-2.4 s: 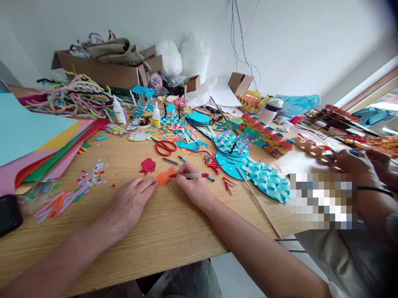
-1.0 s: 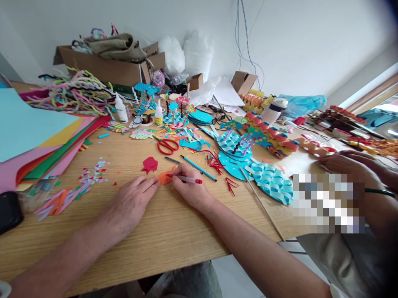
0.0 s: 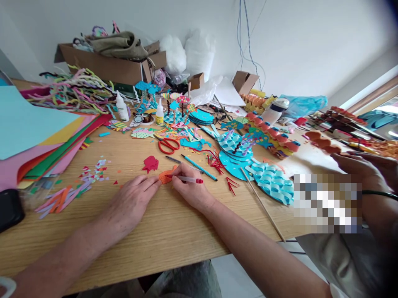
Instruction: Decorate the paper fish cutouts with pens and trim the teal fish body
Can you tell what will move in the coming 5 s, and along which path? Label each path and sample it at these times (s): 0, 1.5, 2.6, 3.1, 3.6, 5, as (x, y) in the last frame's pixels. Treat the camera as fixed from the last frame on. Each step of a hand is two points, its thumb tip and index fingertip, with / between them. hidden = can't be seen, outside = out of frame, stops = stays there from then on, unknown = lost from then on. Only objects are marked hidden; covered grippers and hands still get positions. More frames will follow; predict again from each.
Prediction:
right hand: (174, 178)/(174, 179) (177, 178)/(176, 179) (178, 179)/(177, 179) (179, 179)/(178, 179) stops

